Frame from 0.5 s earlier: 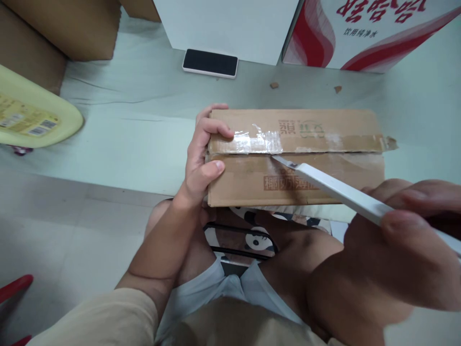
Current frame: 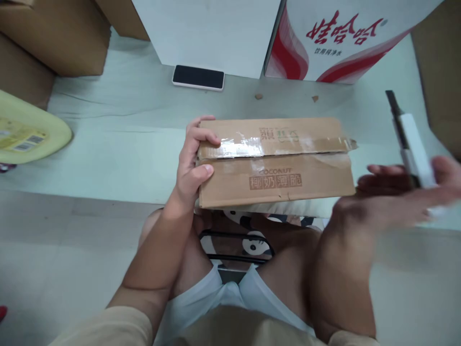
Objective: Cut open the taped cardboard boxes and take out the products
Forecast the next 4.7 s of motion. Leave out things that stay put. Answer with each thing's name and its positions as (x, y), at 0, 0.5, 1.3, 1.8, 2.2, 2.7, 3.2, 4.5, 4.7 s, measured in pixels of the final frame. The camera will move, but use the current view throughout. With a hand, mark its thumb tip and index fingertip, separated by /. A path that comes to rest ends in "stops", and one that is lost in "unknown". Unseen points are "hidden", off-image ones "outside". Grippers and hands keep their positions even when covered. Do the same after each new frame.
brown cardboard box with green print: (274, 161) (277, 163) (291, 189) (289, 185) (295, 172) (345, 175) (355, 176) (343, 179) (350, 175)
white utility knife: (335, 160) (334, 142) stops
light blue and white product box: hidden hidden (286, 171) (281, 168) (296, 164) (349, 196) (289, 182) (293, 163) (279, 161)
left hand: (216, 175)/(213, 147) (209, 167)/(204, 136) (200, 166)/(212, 166) (187, 178)/(211, 164) unknown

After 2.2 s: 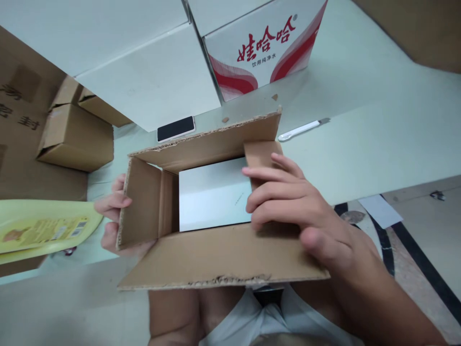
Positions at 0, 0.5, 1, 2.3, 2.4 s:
brown cardboard box with green print: (216, 202) (226, 203) (245, 195) (230, 204) (232, 200)
light blue and white product box: (215, 195) (246, 214) (252, 195) (231, 187) (228, 185)
right hand: (301, 243)/(260, 238) (304, 241)/(302, 237) (279, 247)/(298, 233) (266, 243)/(281, 236) (266, 247)/(280, 235)

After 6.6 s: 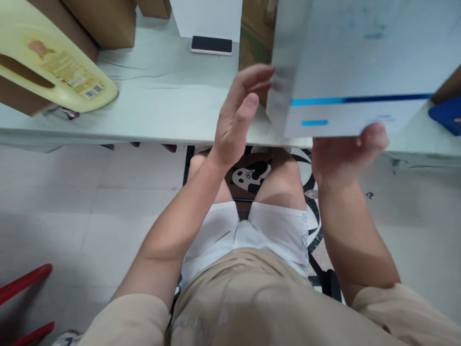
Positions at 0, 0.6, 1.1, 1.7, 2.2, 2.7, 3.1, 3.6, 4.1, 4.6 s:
brown cardboard box with green print: (256, 48) (256, 48) (256, 48) outside outside outside (268, 18) outside (455, 8) outside
light blue and white product box: hidden (384, 89) (378, 22) outside outside outside outside outside outside hidden
left hand: (256, 95)/(274, 80) (257, 121)/(257, 108) (257, 123)/(255, 111) stops
right hand: (365, 115)/(344, 80) (416, 114)/(420, 118) (395, 51)/(390, 53) (351, 28)/(350, 21) (315, 22)/(293, 16) (333, 47)/(322, 59) (331, 64)/(346, 63) (370, 54)/(350, 58) outside/(458, 57) (351, 70)/(347, 79)

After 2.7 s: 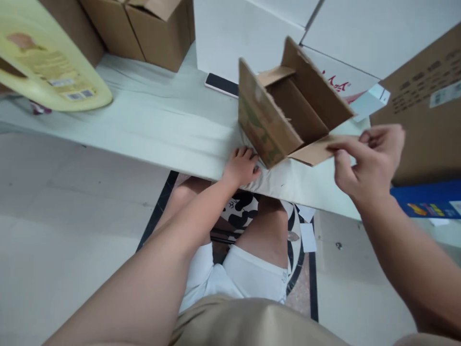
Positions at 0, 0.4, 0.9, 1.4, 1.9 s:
brown cardboard box with green print: (290, 108) (293, 109) (327, 101) (421, 135) (381, 96)
right hand: (339, 145)/(327, 146) (330, 144)/(342, 146) (365, 152)/(346, 146) (438, 162)/(421, 166) (340, 142)/(336, 147)

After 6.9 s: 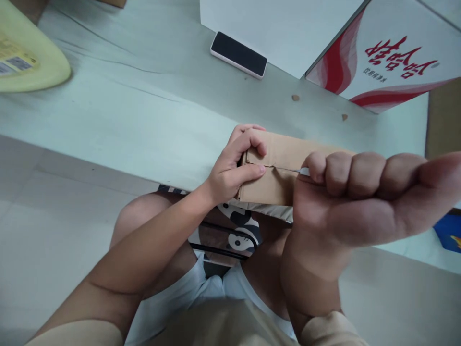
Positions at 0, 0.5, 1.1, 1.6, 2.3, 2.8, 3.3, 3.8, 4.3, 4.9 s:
white utility knife: (308, 173) (360, 177) (390, 184) (403, 182) (402, 181) (406, 186) (416, 185) (421, 186) (428, 179) (431, 174)
small plain taped cardboard box: (288, 168) (289, 169) (298, 171) (299, 171) (298, 169) (298, 170) (300, 171) (300, 171) stops
left hand: (268, 166)/(261, 160) (266, 169)/(261, 160) (265, 169)/(263, 158) (262, 167)/(261, 157) (262, 176)/(259, 156) (264, 169)/(258, 156) (263, 176)/(259, 155) (267, 175)/(261, 155) (272, 174)/(260, 153) (275, 178)/(258, 151)
right hand: outside/(382, 179) (445, 128)/(377, 192) outside/(415, 202) outside/(417, 191) outside/(409, 192) outside/(408, 192) outside/(446, 204) outside/(431, 193) outside/(427, 186) outside/(406, 167)

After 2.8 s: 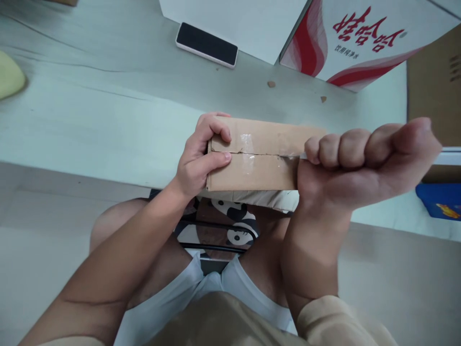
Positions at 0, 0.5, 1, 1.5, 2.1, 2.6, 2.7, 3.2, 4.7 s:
white utility knife: (367, 157) (383, 156) (384, 156) (390, 147) (394, 142) (399, 148) (399, 148) (405, 158) hidden
small plain taped cardboard box: (265, 155) (268, 156) (268, 156) (267, 159) (268, 159) (268, 159) (268, 159) (268, 158) (285, 164)
left hand: (230, 157)/(226, 145) (231, 165)/(226, 144) (233, 163)/(227, 144) (237, 161)/(226, 142) (240, 165)/(225, 141) (238, 166)/(225, 141) (238, 166)/(224, 141) (235, 164)/(223, 140) (230, 152)/(240, 156)
right hand: (446, 105)/(370, 163) outside/(408, 170) (458, 106)/(391, 160) outside/(389, 155) outside/(369, 139) (434, 104)/(392, 150) (433, 108)/(393, 152) outside/(414, 166) (398, 178)/(311, 175)

